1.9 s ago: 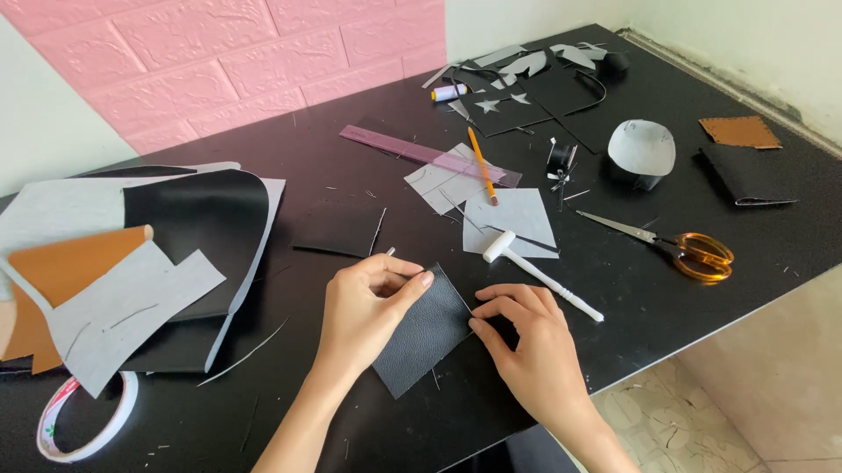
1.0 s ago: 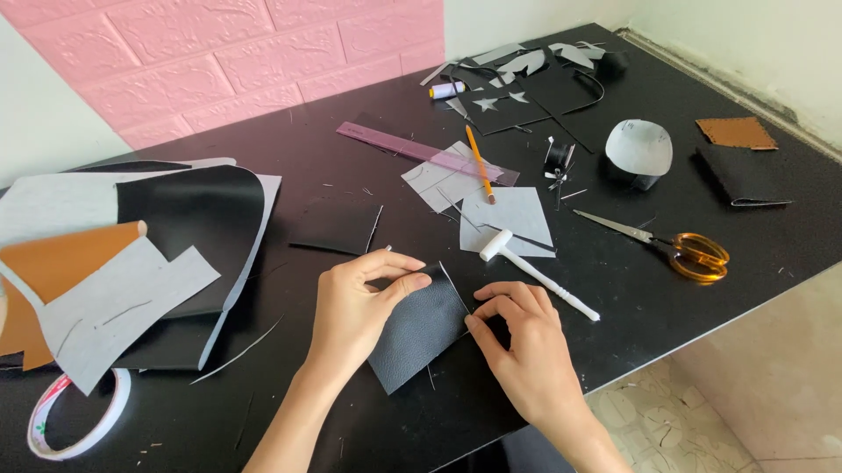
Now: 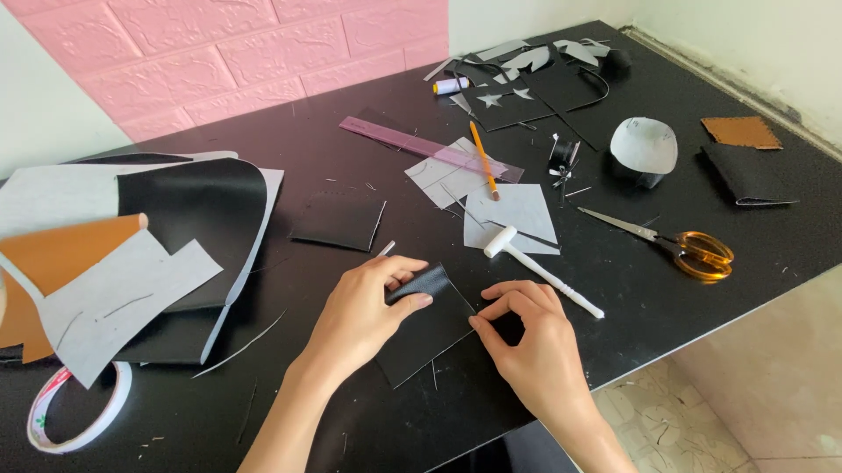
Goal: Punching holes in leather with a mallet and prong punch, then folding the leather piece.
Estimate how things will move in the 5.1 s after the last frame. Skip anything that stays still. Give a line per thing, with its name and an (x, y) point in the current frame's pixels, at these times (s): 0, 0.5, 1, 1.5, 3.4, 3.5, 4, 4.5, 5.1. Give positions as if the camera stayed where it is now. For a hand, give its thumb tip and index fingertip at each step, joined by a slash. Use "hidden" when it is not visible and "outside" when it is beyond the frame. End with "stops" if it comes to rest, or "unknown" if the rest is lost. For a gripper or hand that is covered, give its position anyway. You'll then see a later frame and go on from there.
folded black leather piece: (422, 326) (422, 325) (422, 325) (422, 325) (409, 291) (413, 303) (427, 327) (431, 339) (433, 340)
left hand: (425, 301)/(429, 268) (391, 253)/(402, 274) (386, 244)/(393, 250) (387, 246)/(394, 250) (400, 246)/(391, 247) (404, 260)/(409, 258) (435, 285)/(433, 284) (438, 298)/(431, 296) (436, 297)/(442, 287)
right hand: (475, 322)/(481, 326) (474, 321)/(481, 328) (475, 321)/(483, 329) (475, 321)/(484, 329) outside/(238, 455) (311, 319)/(297, 297) (471, 309)/(470, 310) (477, 323)/(481, 313) (483, 318)/(482, 314)

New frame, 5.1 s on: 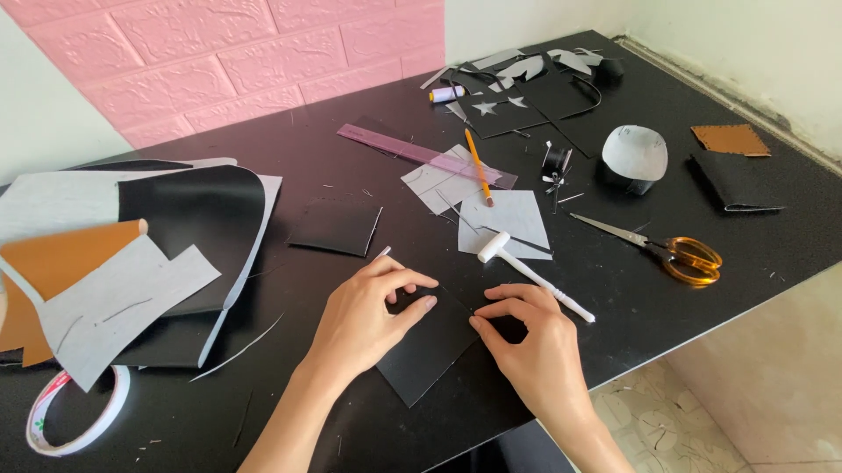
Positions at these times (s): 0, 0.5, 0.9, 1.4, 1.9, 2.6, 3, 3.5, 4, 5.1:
metal prong punch: (379, 258) (379, 258) (379, 258) (368, 265) (373, 267) (434, 260) (419, 269) (415, 252) (408, 225) (388, 215)
left hand: (429, 300)/(435, 290) (431, 303)/(431, 285) (431, 304)/(430, 285) (358, 281)/(347, 287) (352, 281)/(351, 293) (451, 284)/(452, 265) (441, 278)/(439, 279) (434, 263)/(433, 266) (426, 238)/(422, 239) (403, 226)/(406, 225)
right hand: (475, 320)/(474, 317) (461, 337)/(466, 313) (423, 378)/(469, 311) (424, 376)/(470, 314) (423, 377)/(469, 312) (424, 380)/(469, 311) (443, 389)/(470, 308) (471, 358)/(466, 303) (455, 331)/(451, 278) (435, 263)/(401, 223)

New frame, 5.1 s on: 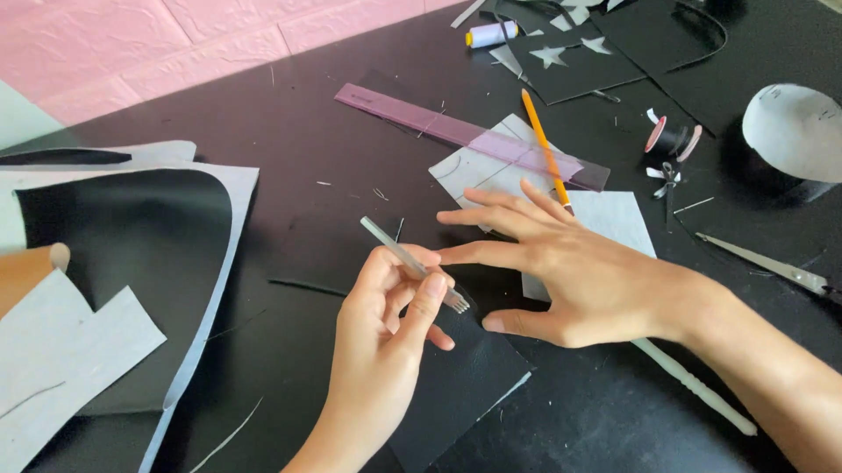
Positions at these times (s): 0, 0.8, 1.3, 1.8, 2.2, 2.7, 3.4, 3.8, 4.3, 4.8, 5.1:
folded black leather piece: (450, 385) (450, 385) (450, 385) (450, 385) (450, 385) (450, 385) (450, 385) (450, 385) (450, 385) (446, 389) (419, 404)
metal prong punch: (414, 264) (393, 279) (401, 305) (410, 272) (405, 268) (408, 268) (411, 266) (407, 240) (422, 223) stops
left hand: (440, 278)/(442, 269) (436, 287)/(428, 283) (447, 307)/(445, 307) (436, 284)/(433, 290) (432, 281)/(428, 290) (432, 283)/(431, 287) (433, 282)/(434, 272) (409, 266)/(395, 210) (446, 314)/(430, 288) (437, 321)/(437, 318) (418, 330)/(420, 329)
right hand: (489, 327)/(434, 264) (528, 391)/(437, 287) (527, 397)/(444, 292) (528, 399)/(441, 293) (501, 367)/(450, 293) (513, 372)/(446, 290) (521, 385)/(449, 281) (522, 385)/(446, 279) (521, 386)/(449, 279) (546, 293)/(508, 186) (812, 6)/(786, 11)

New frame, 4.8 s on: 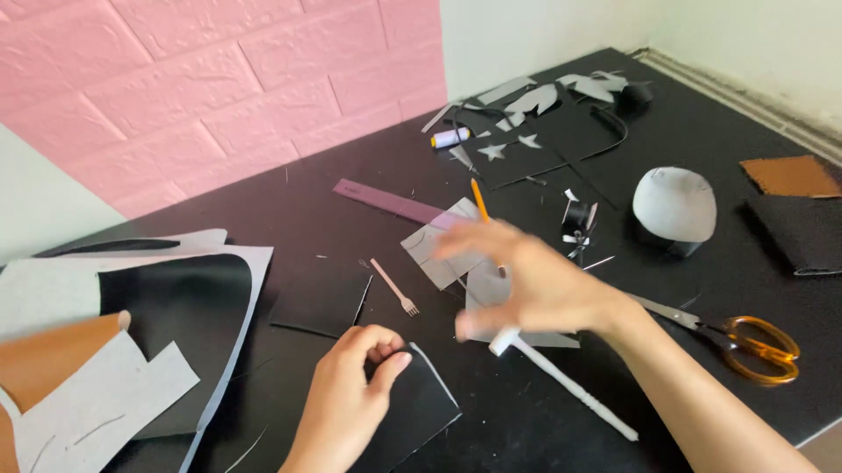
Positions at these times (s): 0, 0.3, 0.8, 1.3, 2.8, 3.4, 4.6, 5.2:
folded black leather piece: (405, 410) (385, 427) (368, 443) (326, 443) stops
needle with black thread: hidden (582, 153) (555, 257) (267, 301) (287, 294) (366, 322) (340, 323) (330, 325)
left hand: (401, 359)/(402, 357) (385, 366)/(387, 365) (396, 382)/(402, 368) (261, 305)/(275, 299) (258, 298)/(273, 297) (350, 342)/(391, 323) (355, 340)/(378, 326) (341, 335)/(346, 323)
right hand: (460, 332)/(434, 260) (594, 152)/(586, 152) (564, 269)/(558, 263) (780, 277)/(767, 262) (625, 245)/(610, 254) (381, 285)/(366, 285) (352, 341)/(336, 328) (328, 360)/(320, 360)

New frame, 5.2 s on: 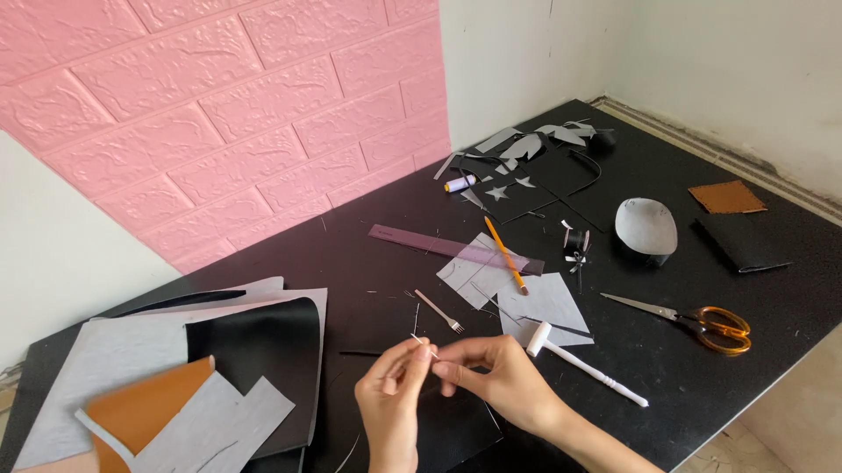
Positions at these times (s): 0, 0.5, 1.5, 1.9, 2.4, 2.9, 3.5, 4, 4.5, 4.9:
needle with black thread: (422, 344) (361, 330) (379, 332) (365, 332) (363, 338) (366, 337) (388, 345) stops
left hand: (428, 351)/(426, 343) (369, 339)/(371, 330) (388, 340)/(389, 331) (371, 340)/(372, 333) (362, 341)/(366, 339) (373, 342)/(375, 339) (383, 341)/(387, 342) (384, 341)/(389, 342) (377, 342)/(380, 339) (375, 342)/(378, 338)
right hand: (434, 367)/(423, 369) (484, 371)/(475, 377) (427, 363)/(419, 330) (455, 358)/(453, 361) (505, 379)/(505, 381) (505, 421)/(508, 428) (520, 410)/(519, 413) (527, 397)/(525, 405) (523, 366)/(527, 387) (523, 361)/(518, 368)

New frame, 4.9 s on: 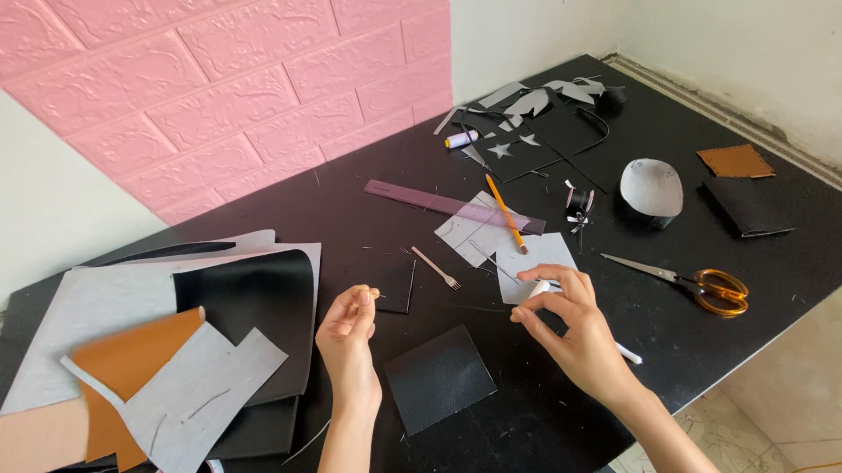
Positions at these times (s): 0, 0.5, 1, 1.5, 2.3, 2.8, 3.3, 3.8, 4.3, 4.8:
folded black leather piece: (439, 380) (439, 380) (439, 380) (439, 380) (408, 326) (411, 328) (426, 330) (436, 327) stops
needle with black thread: (378, 294) (419, 302) (455, 311) (693, 199) (424, 238) (425, 277) (427, 279) (432, 269) stops
left hand: (368, 292)/(371, 290) (411, 301)/(413, 294) (455, 320)/(455, 313) (458, 339)/(440, 305) (388, 292)/(389, 295) (388, 292)/(391, 302) (407, 297)/(402, 294) (398, 296)/(407, 283) (394, 293)/(405, 321) (395, 292)/(414, 291)
right hand: (520, 314)/(514, 321) (547, 298)/(539, 279) (460, 329)/(449, 310) (702, 194)/(708, 184) (449, 239)/(451, 250) (432, 282)/(437, 286) (432, 280)/(432, 285) (438, 266)/(434, 274) stops

